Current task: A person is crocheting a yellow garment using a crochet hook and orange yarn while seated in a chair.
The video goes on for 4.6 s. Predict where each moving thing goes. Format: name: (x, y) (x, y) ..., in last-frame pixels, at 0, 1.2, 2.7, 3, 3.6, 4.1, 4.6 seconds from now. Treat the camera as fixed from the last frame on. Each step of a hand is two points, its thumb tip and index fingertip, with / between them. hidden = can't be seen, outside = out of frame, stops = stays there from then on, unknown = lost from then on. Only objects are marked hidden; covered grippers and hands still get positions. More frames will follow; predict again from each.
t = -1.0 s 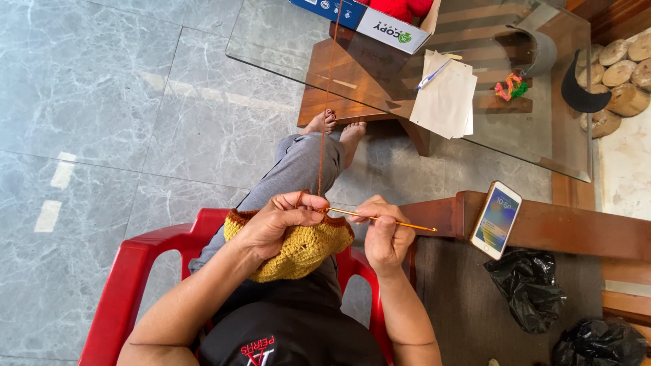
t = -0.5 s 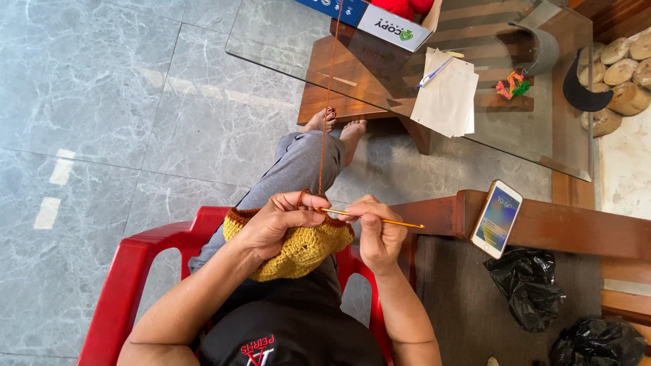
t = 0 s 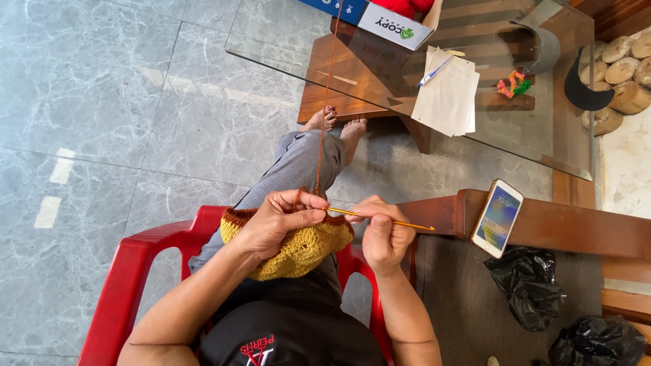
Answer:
gold crochet hook: (378, 219) (383, 221) (358, 207) (363, 202) (364, 212) (364, 212) (370, 211)
orange yarn strand: (320, 147) (321, 147) (304, 155) (269, 116) (278, 144) (319, 153) (319, 148)
left hand: (322, 215)/(323, 202) (322, 212)/(323, 200) (298, 197)/(255, 137) (274, 181)/(266, 196) (272, 216)/(226, 107) (292, 221)/(299, 144) (317, 214)/(330, 156)
right hand: (382, 218)/(356, 215) (388, 220)/(363, 220) (366, 205)/(345, 202) (380, 197)/(357, 200) (377, 206)/(359, 211) (367, 203)/(348, 214) (380, 205)/(356, 209)

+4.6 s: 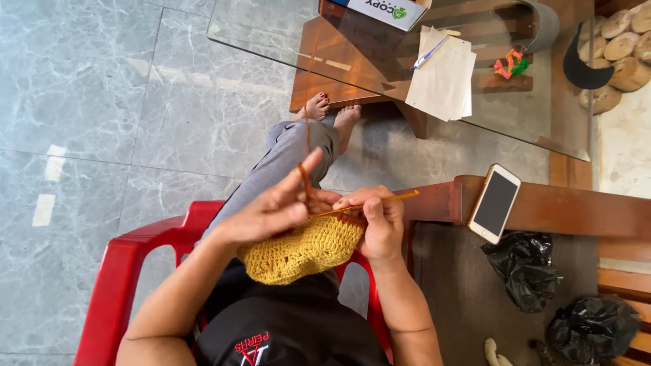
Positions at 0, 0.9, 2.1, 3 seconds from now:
gold crochet hook: (364, 205) (377, 216) (371, 207) (339, 230)
left hand: (308, 213)/(320, 150) (287, 201)/(317, 211) (323, 235)/(327, 186) (319, 220)/(321, 182)
right hand: (374, 199)/(350, 203) (385, 221)/(364, 208) (390, 201)/(367, 204) (320, 244)/(326, 225)

